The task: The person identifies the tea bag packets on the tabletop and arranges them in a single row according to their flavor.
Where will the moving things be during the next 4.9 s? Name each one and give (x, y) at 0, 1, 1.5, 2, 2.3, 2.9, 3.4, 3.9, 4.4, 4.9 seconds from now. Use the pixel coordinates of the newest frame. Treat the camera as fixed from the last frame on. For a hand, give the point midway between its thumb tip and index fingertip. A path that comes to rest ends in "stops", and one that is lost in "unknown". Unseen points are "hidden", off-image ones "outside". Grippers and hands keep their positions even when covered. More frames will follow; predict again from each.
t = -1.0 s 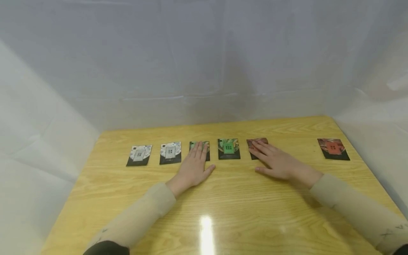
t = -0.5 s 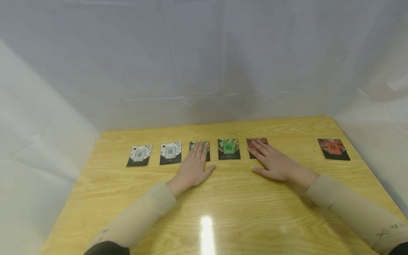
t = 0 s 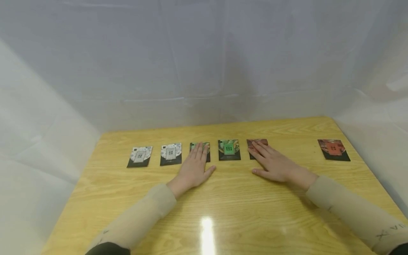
red tea bag packet: (334, 149) (334, 149) (334, 149) (334, 149) (334, 149) (334, 149) (333, 150) (327, 149) (304, 148) (289, 148)
right hand: (244, 158) (244, 156) (259, 152) (274, 149) (285, 147) (306, 146) (312, 151) (305, 150) (284, 150) (269, 151)

